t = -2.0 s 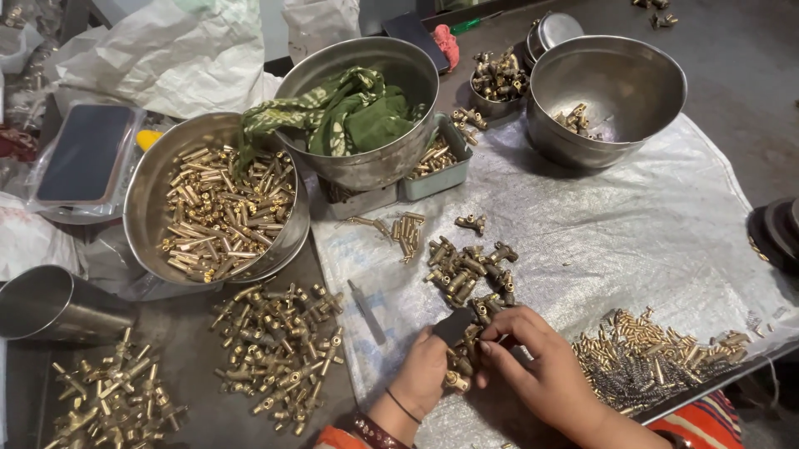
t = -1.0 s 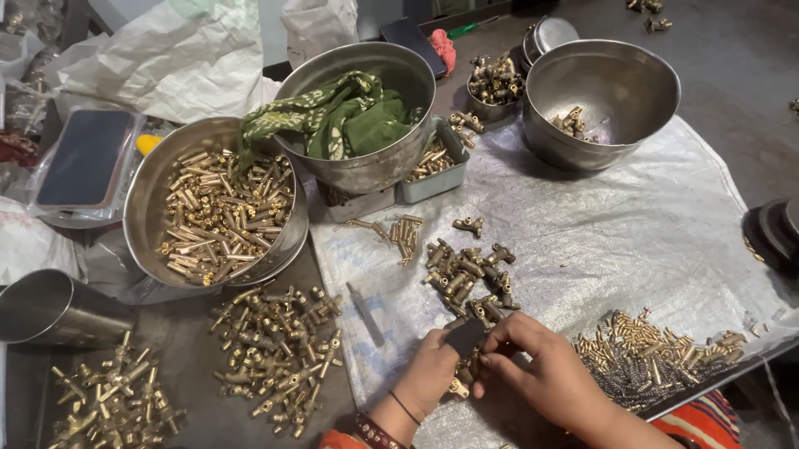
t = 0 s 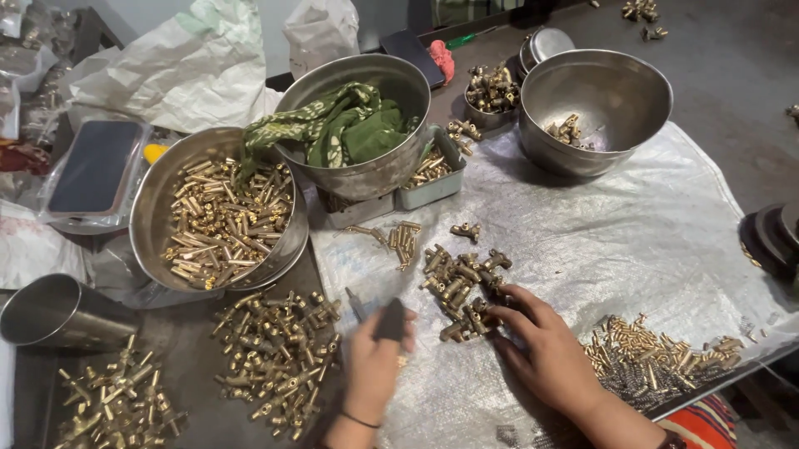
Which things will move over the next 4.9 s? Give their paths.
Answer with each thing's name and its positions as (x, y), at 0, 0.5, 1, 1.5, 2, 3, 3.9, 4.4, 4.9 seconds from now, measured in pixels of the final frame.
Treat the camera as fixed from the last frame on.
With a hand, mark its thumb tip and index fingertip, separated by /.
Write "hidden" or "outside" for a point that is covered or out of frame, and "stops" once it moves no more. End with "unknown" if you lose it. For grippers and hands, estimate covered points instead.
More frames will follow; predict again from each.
brass valve fitting: hidden hidden hidden (512, 316) (517, 323) (460, 345) (470, 357) stops
left hand: (399, 324)/(413, 320) (325, 337)/(308, 305) (413, 343)/(407, 300) (479, 383)/(497, 364) (488, 375)/(499, 363) (476, 356)/(477, 345) (477, 380)/(487, 359) (478, 381)/(490, 359) (486, 378)/(489, 366)
right hand: (497, 343)/(494, 312) (498, 342)/(494, 310) (499, 338)/(497, 303) (510, 332)/(511, 297) (510, 338)/(519, 312) (499, 440)/(492, 427) (509, 364)/(502, 352) (507, 366)/(499, 353) (525, 347)/(516, 328)

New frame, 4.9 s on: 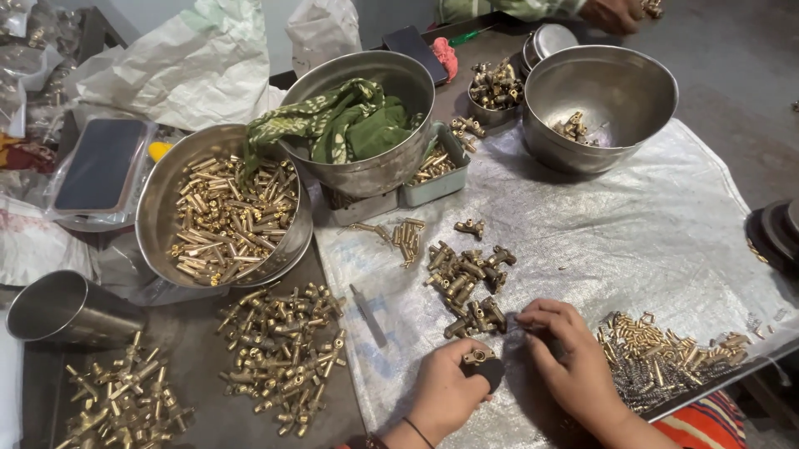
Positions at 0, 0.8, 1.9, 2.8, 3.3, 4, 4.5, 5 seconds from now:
brass valve fitting: (477, 357) (479, 355) (487, 368) stops
right hand: (528, 342)/(519, 323) (519, 355)/(512, 341) (510, 375)/(499, 363) (588, 352)/(588, 322) (595, 364)/(586, 332) (580, 349)/(575, 326) (534, 375)/(522, 357) (531, 374)/(519, 357)

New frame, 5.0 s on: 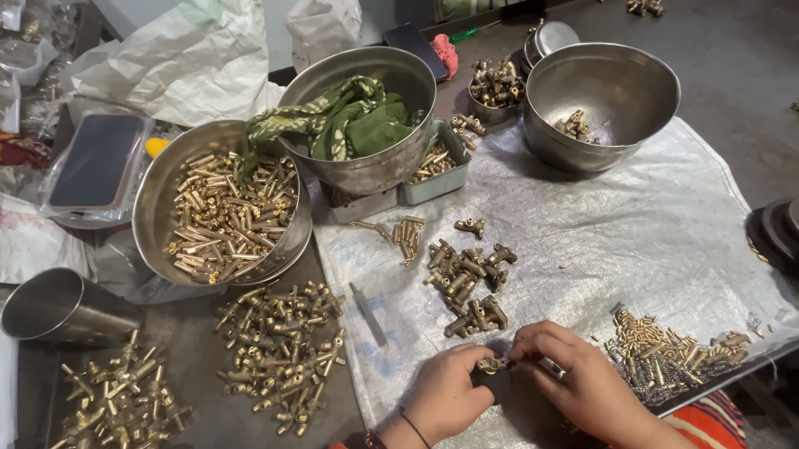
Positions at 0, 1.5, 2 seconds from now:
right hand: (531, 374)/(519, 357) (512, 372)/(504, 362) (521, 360)/(513, 348)

